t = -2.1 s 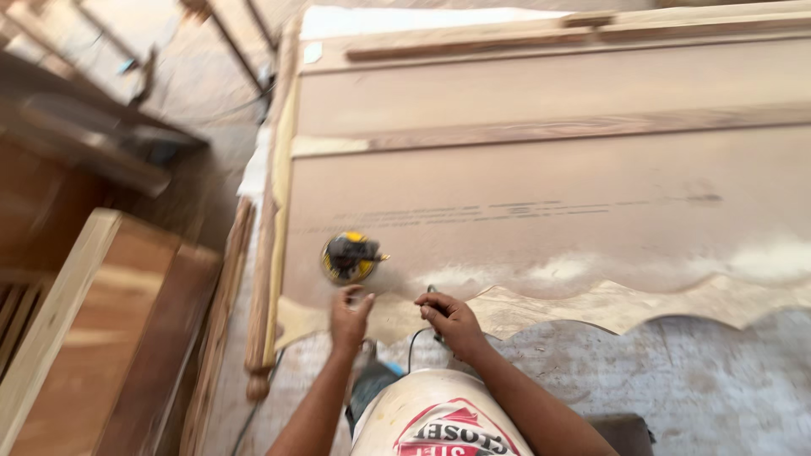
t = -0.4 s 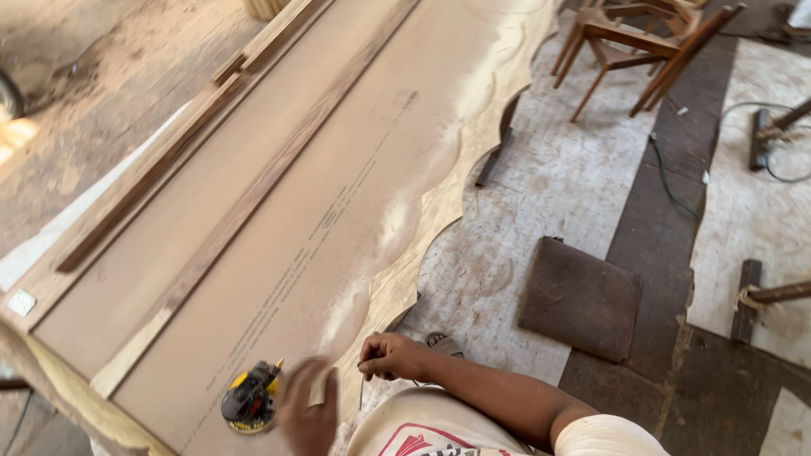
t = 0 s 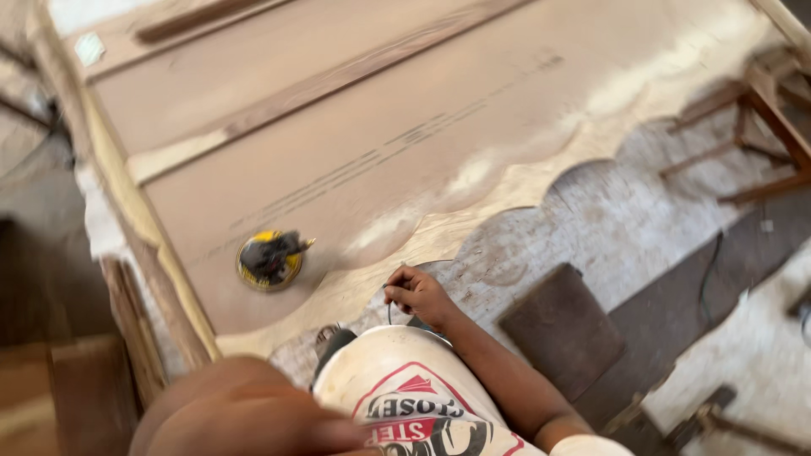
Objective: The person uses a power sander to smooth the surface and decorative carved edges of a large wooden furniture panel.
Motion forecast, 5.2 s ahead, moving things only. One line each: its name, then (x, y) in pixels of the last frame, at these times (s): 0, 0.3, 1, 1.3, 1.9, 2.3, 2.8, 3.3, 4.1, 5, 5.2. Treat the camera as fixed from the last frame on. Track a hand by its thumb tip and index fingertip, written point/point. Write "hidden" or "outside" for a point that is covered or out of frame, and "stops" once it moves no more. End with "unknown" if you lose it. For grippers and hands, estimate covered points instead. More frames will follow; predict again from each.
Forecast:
dark green air hose: (389, 305) (381, 299) (367, 309) (362, 318) (367, 306) (363, 294) (364, 295) (376, 292) (392, 280) (382, 265) (382, 260)
left hand: (293, 421)/(271, 405) outside/(304, 419) outside/(279, 447) outside outside outside outside (216, 307)/(186, 297) unknown
right hand: (390, 291)/(391, 289) (386, 287)/(388, 286) (367, 294)/(369, 292) (371, 288)/(372, 287) (362, 290)/(363, 289) (363, 290)/(364, 289) (364, 287)/(364, 286) (369, 284)/(370, 283) (382, 285)/(382, 284) (374, 277)/(375, 276) (373, 277)/(373, 274)

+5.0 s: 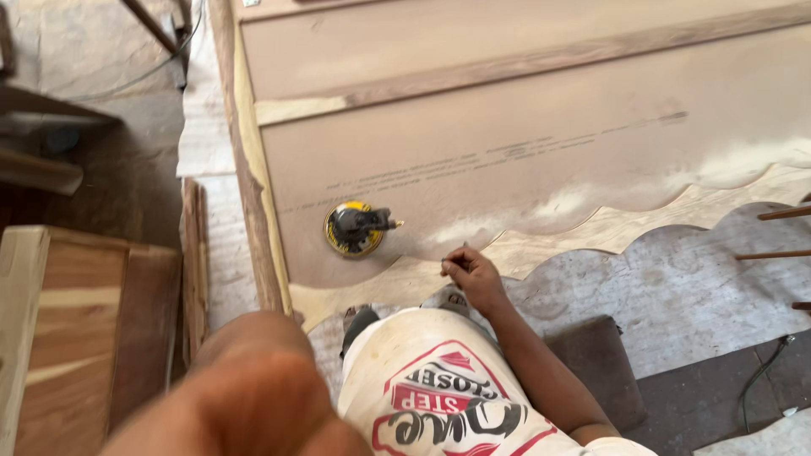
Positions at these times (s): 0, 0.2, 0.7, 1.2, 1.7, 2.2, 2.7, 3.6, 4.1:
yellow and black pneumatic sander: (356, 227) (356, 227) (354, 226) (376, 237) (384, 234) (391, 245) (397, 268) (391, 277) (397, 271)
dark green air hose: (456, 257) (459, 252) (445, 233) (446, 229) (458, 237) (466, 252) (463, 289) (465, 288) (471, 321)
left hand: (407, 384)/(391, 389) (379, 238)/(359, 216) (374, 231)/(371, 215) (394, 246)/(385, 220) (404, 257)/(400, 227) (408, 265)/(412, 242) (414, 291)/(423, 267) (415, 302)/(425, 284) (414, 299)/(428, 275)
right hand: (445, 265)/(444, 264) (445, 265)/(444, 262) (421, 248)/(419, 240) (421, 250)/(423, 243) (440, 261)/(438, 252) (452, 279)/(448, 271) (465, 312)/(470, 309) (461, 336)/(467, 330) (468, 318)/(476, 321)

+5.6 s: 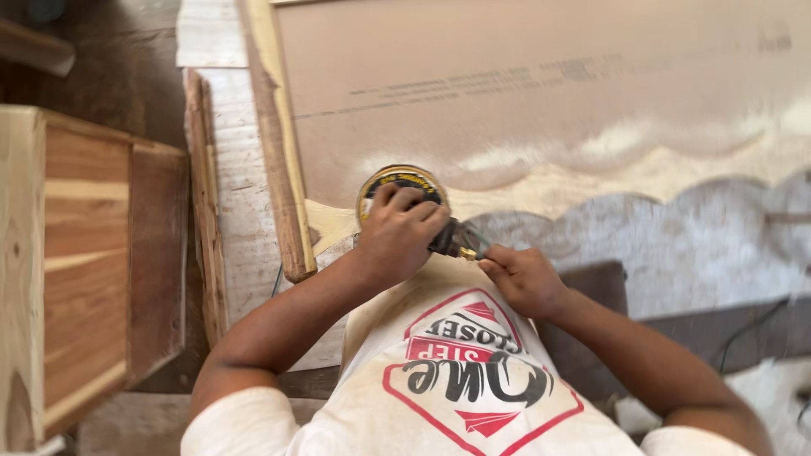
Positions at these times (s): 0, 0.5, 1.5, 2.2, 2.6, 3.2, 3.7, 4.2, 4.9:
yellow and black pneumatic sander: (408, 210) (404, 200) (405, 194) (421, 187) (439, 186) (449, 179) (439, 167) (407, 173) (417, 179)
dark green air hose: (479, 242) (483, 245) (485, 235) (469, 225) (488, 232) (482, 220) (487, 210) (456, 217) (474, 204)
left hand: (429, 231)/(443, 213) (420, 221)/(438, 196) (433, 211)/(442, 193) (436, 217)/(457, 194) (438, 217)/(465, 196) (454, 210)/(476, 191) (456, 200)/(472, 178) (437, 185)/(444, 173) (448, 177)/(452, 170)
right hand: (483, 265)/(489, 272) (478, 243)/(484, 262) (474, 242)/(478, 234) (461, 242)/(460, 256) (458, 250)/(457, 242) (461, 223)/(448, 233) (476, 217)/(478, 222) (466, 203)/(466, 195) (490, 173)/(488, 164)

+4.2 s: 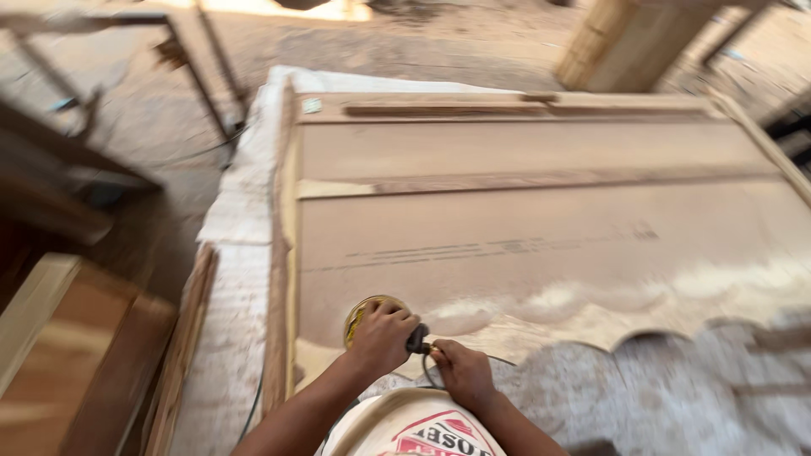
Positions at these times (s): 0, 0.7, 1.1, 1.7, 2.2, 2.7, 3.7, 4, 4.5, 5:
yellow and black pneumatic sander: (385, 327) (393, 334) (369, 310) (415, 319) (432, 314) (422, 318) (418, 316) (414, 318) (403, 323) (401, 322)
dark green air hose: (427, 367) (449, 358) (425, 360) (504, 413) (436, 373) (504, 432) (492, 421) (495, 419) (480, 409) (483, 409)
left hand: (410, 337)/(415, 327) (419, 332)/(422, 326) (410, 322)/(415, 319) (428, 345)/(434, 322) (439, 339)/(457, 327) (427, 346)/(440, 324) (422, 344)/(433, 322) (418, 334)/(430, 321) (413, 334)/(423, 326) (408, 328)/(421, 323)
right hand: (435, 354)/(435, 348) (455, 331)/(453, 325) (439, 326)/(438, 347) (441, 354)/(444, 356) (445, 349)/(430, 363) (441, 359)/(444, 361) (430, 354)/(432, 362) (430, 348)/(431, 355) (432, 343)/(424, 353) (423, 346)/(423, 353)

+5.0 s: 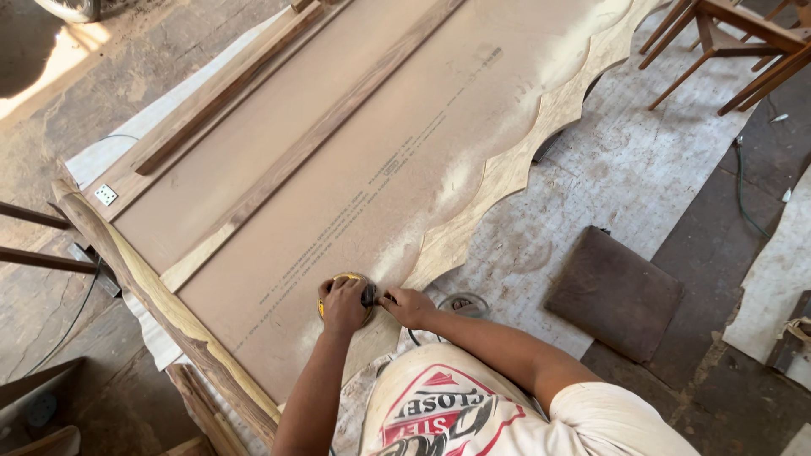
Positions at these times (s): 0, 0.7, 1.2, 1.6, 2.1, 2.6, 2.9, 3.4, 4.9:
yellow and black pneumatic sander: (348, 298) (349, 298) (352, 300) (349, 299) (345, 297) (347, 296) (338, 302) (342, 296) (511, 168)
dark green air hose: (460, 301) (429, 336) (454, 285) (429, 348) (450, 292) (451, 289) (451, 289) (457, 275) (498, 284)
left hand: (358, 297)/(365, 283) (367, 297)/(368, 285) (373, 299)/(375, 286) (379, 306)/(377, 289) (372, 299)/(377, 287) (374, 300)/(379, 285) (369, 320)/(357, 295) (381, 385)/(361, 373) (486, 319)/(463, 307)
right hand: (379, 300)/(386, 302) (379, 288)/(384, 306) (395, 304)/(397, 298) (400, 298)/(403, 307) (393, 305)/(396, 296) (395, 304)/(400, 304) (386, 310)/(388, 287) (354, 307)/(339, 272) (520, 165)/(524, 163)

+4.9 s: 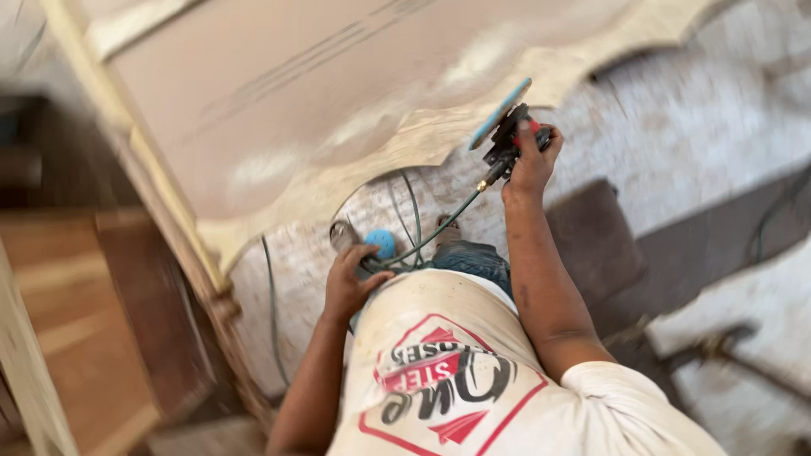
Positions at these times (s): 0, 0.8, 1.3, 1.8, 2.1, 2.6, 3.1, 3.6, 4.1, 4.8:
yellow and black pneumatic sander: (509, 129) (428, 107) (432, 107) (373, 148) stops
dark green air hose: (424, 243) (384, 219) (382, 222) (346, 205) (335, 214) (328, 213) (316, 195) (378, 204) (375, 191) (349, 191)
left hand: (391, 272)/(375, 248) (359, 238)/(354, 230) (357, 233)/(352, 219) (338, 225)/(339, 212) (314, 230)/(319, 221) (313, 230)/(308, 225) (284, 223)/(282, 218) (360, 226)/(355, 220) (342, 226)/(350, 221) (316, 204)/(320, 202)
right hand: (529, 125)/(537, 123) (426, 113)/(453, 67) (436, 118)/(469, 72) (350, 216)/(342, 197) (341, 219)/(331, 211) (331, 217)/(330, 214) (342, 187)/(349, 198) (377, 217)/(372, 216) (400, 177)/(383, 175) (368, 202)/(355, 186)

